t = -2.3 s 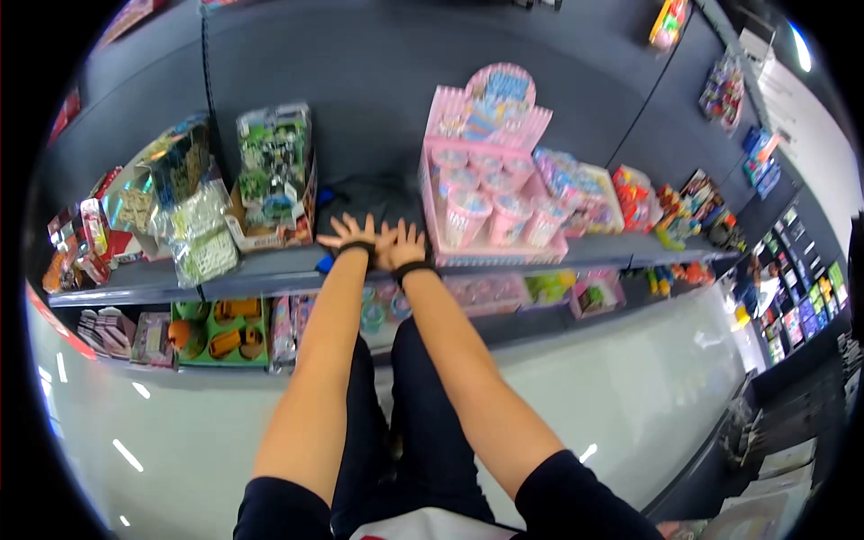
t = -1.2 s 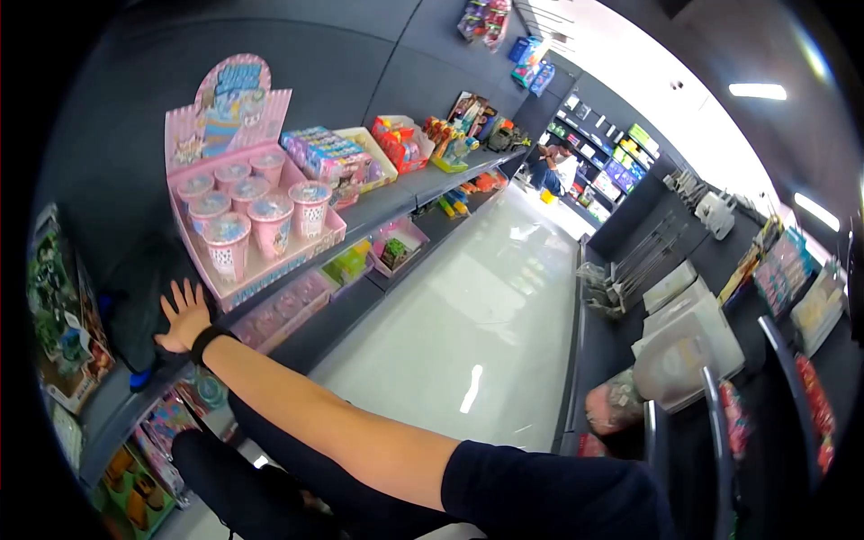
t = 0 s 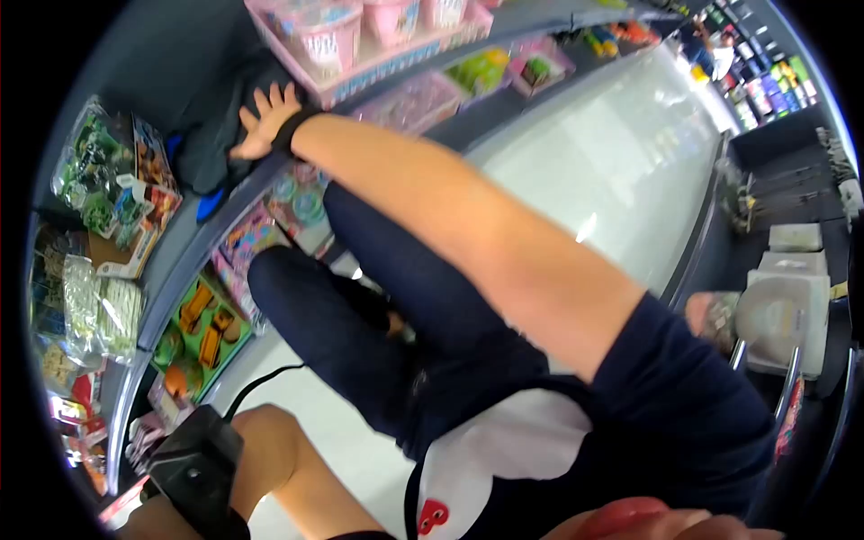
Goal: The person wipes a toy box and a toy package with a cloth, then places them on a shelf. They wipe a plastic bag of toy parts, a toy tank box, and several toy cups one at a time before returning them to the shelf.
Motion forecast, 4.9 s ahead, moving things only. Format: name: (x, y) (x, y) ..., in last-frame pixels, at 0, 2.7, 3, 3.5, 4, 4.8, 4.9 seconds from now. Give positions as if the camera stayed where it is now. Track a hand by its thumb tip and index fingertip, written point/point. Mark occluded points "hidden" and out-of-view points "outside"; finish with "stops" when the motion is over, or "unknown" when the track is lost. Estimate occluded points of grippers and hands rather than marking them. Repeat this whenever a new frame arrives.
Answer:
grey and blue cloth: (216, 142) (216, 142) (216, 142) (205, 119) (299, 238) (361, 258) (358, 266)

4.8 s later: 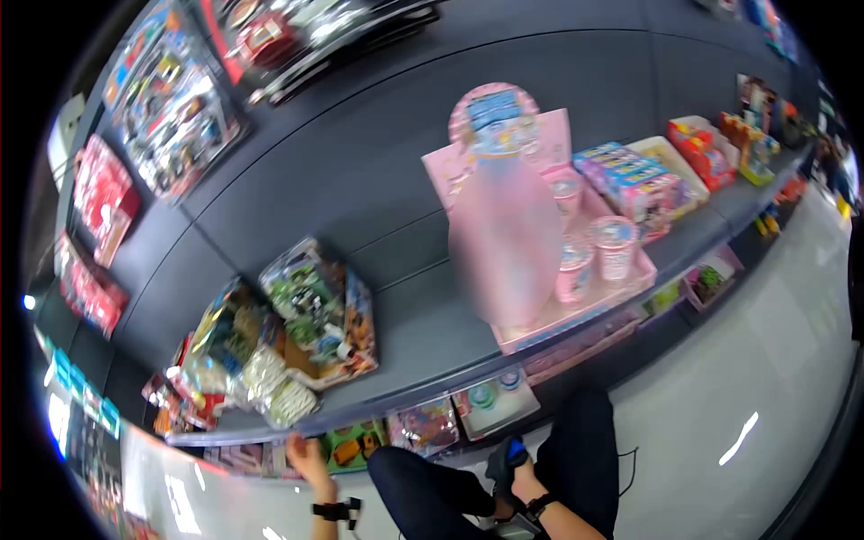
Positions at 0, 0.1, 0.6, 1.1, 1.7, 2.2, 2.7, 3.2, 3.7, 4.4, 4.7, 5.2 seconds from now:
grey and blue cloth: (506, 462) (502, 465) (503, 462) (511, 467) (495, 484) (495, 474) (472, 468) (411, 472) (400, 458) (498, 448) (501, 456) (502, 458)
clear plastic bag of toy parts: (274, 387) (274, 387) (275, 385) (267, 473) (408, 479) (440, 482) (404, 468) (405, 432) (430, 499) (214, 400) (222, 368) (228, 380)
left hand: (311, 441)/(297, 432) (277, 423)/(268, 419) (264, 395)/(262, 390) (268, 495)/(260, 484) (383, 486)/(397, 473) (426, 498)/(427, 481) (387, 483)/(401, 463) (400, 486)/(410, 471) (408, 482)/(411, 467) (232, 428)/(207, 411) (218, 375)/(194, 351) (215, 385)/(194, 363)
right hand: (511, 443)/(501, 450) (514, 447)/(500, 451) (518, 448)/(506, 451) (529, 448)/(514, 450) (506, 466)/(491, 461) (505, 458)/(503, 453) (489, 462)/(495, 454) (382, 509)/(370, 473) (436, 450)/(423, 435) (501, 440)/(501, 431) (506, 443)/(507, 437) (507, 446)/(511, 440)

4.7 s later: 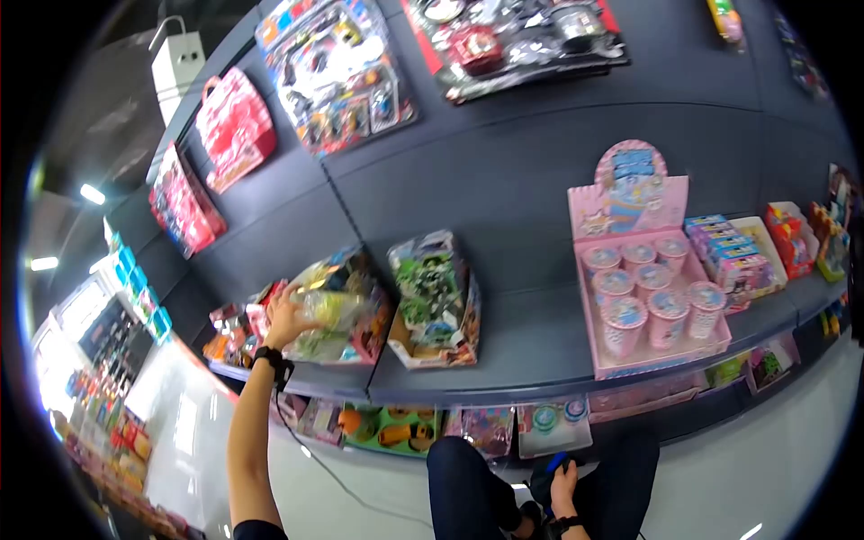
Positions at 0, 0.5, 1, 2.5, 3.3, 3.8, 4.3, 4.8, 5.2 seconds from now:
grey and blue cloth: (548, 475) (550, 477) (541, 482) (538, 485) (541, 481) (530, 482) (548, 487) (532, 485) (541, 486)
clear plastic bag of toy parts: (328, 319) (325, 331) (306, 367) (565, 274) (581, 219) (466, 251) (490, 309) stops
toy tank display box: (335, 281) (325, 286) (238, 312) (478, 310) (519, 308) (519, 308) (519, 308) (519, 308) (510, 301)
left hand: (319, 324)/(301, 295) (306, 332)/(292, 306) (276, 369)/(272, 350) (569, 266)/(537, 257) (568, 218)/(545, 206) (441, 266)/(440, 263) (445, 354)/(437, 335) (418, 409)/(402, 390) (500, 366)/(491, 352)
right hand: (559, 463)/(561, 459) (559, 466)/(563, 462) (548, 473)/(551, 470) (548, 475)/(556, 468) (546, 474)/(555, 469) (540, 474)/(543, 471) (551, 475)/(549, 476) (539, 473)/(538, 470) (549, 475)/(551, 470)

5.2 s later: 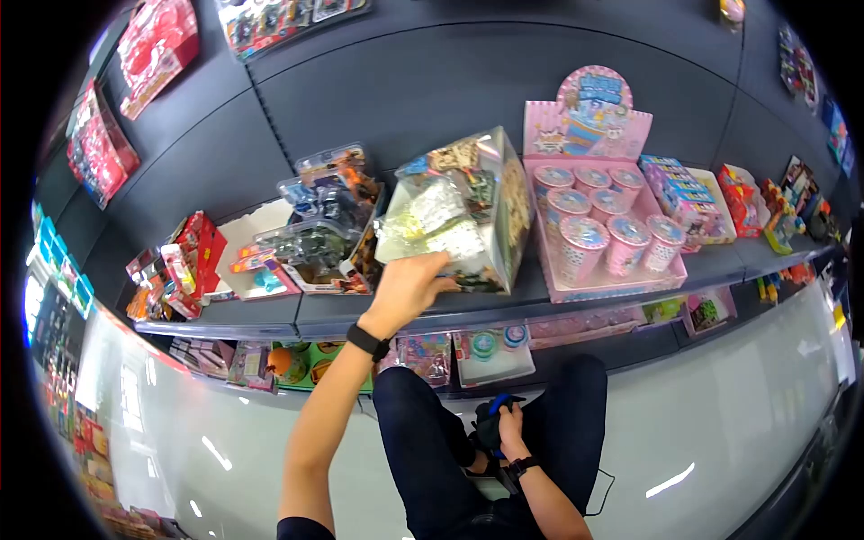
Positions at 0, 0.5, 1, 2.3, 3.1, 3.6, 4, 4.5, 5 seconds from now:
grey and blue cloth: (491, 418) (488, 416) (494, 415) (489, 411) (519, 394) (616, 391) (621, 394) (564, 412) (531, 384)
toy tank display box: (456, 213) (438, 210) (442, 217) stops
left hand: (452, 286)/(442, 269) (471, 262)/(470, 245) (321, 267)/(299, 245) (409, 222)/(402, 201) (464, 451)/(471, 423) (485, 479)/(494, 451) (479, 465)/(486, 444) (531, 391)/(541, 376) (571, 400)/(571, 388)
right hand: (499, 406)/(500, 401) (495, 405)/(502, 399) (499, 403)/(498, 400) (493, 402)/(496, 399) (516, 392)/(516, 387) (621, 413)/(612, 400) (654, 384)/(642, 370) (597, 401)/(582, 392) (554, 412)/(555, 399)

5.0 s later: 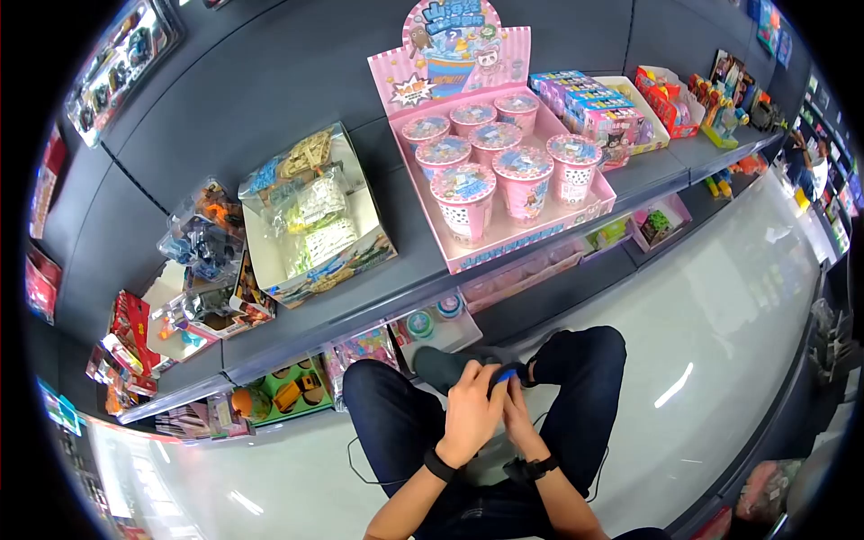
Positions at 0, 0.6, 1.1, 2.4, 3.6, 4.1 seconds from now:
grey and blue cloth: (459, 369) (485, 386) (503, 376) (514, 378) (505, 384) (500, 378)
pink lidded toy cup: (464, 202) (464, 202) (462, 205) (490, 412) stops
left hand: (502, 382)/(499, 368) (488, 285)/(464, 243) (492, 229)/(426, 178) (495, 441)/(487, 378) (509, 435)/(470, 394) (508, 432)/(468, 393)
right hand: (499, 389)/(499, 371) (500, 396)/(483, 384) (502, 411)/(490, 401) (539, 408)/(510, 386) (501, 411)/(510, 393) (518, 384)/(508, 387)

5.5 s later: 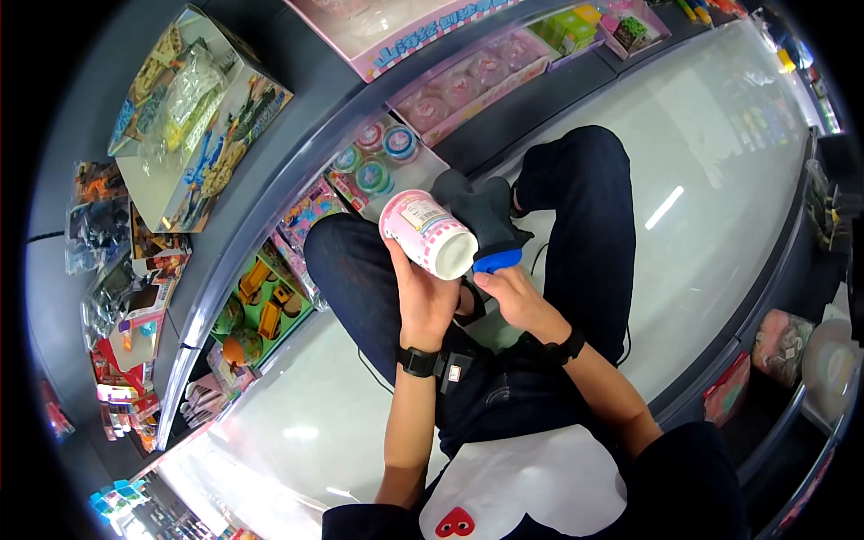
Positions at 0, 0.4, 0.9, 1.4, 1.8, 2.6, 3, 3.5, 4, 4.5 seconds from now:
grey and blue cloth: (482, 219) (489, 228) (505, 250) (493, 233) (494, 230) (517, 197) (516, 224) (469, 241) (478, 232) (310, 139)
pink lidded toy cup: (428, 234) (428, 235) (437, 240) (430, 241) (447, 256) (501, 233) (489, 228) (238, 157) (186, 139) (266, 329)
left hand: (384, 241)/(421, 211) (395, 238)/(430, 212) (402, 238)/(436, 216) (400, 243)/(433, 221) (430, 293)/(411, 237) (505, 276)/(463, 202) (508, 269)/(448, 201) (320, 171)/(200, 177) (248, 132)/(162, 168) (300, 324)/(257, 337)
right hand: (477, 275)/(472, 276) (465, 277)/(460, 254) (475, 263)/(481, 236) (462, 283)/(473, 238) (472, 263)/(470, 227) (528, 217)/(491, 208) (491, 238)/(480, 220) (473, 239)/(463, 234) (474, 237)/(465, 227) (266, 234)/(291, 207)

